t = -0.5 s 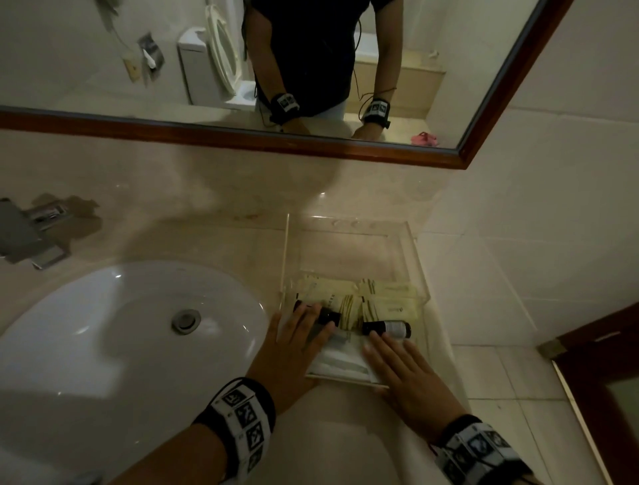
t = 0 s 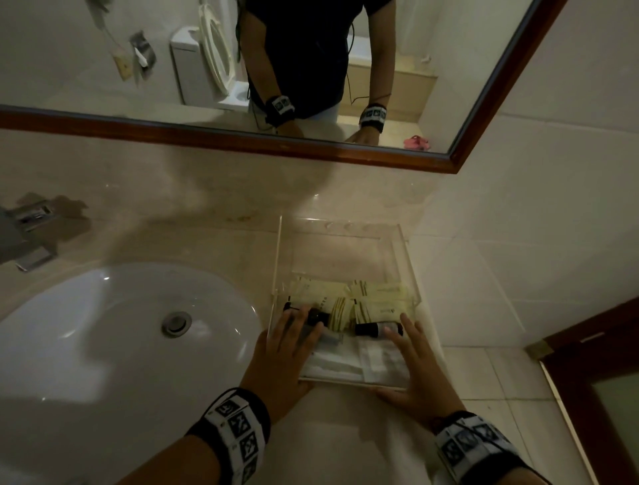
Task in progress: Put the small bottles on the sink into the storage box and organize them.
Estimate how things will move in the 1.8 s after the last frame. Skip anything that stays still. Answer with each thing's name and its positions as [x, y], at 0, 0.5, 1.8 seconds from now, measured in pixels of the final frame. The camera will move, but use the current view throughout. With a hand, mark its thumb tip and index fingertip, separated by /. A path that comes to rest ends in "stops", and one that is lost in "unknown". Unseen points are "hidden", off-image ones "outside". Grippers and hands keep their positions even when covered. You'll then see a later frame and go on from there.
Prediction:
clear acrylic storage box drawer with toiletries: [345, 336] [345, 315] [341, 268]
left hand: [316, 399]/[316, 326] [321, 387]/[315, 328] [300, 296]/[312, 290]
right hand: [369, 392]/[380, 328] [379, 362]/[379, 324] [360, 309]/[371, 300]

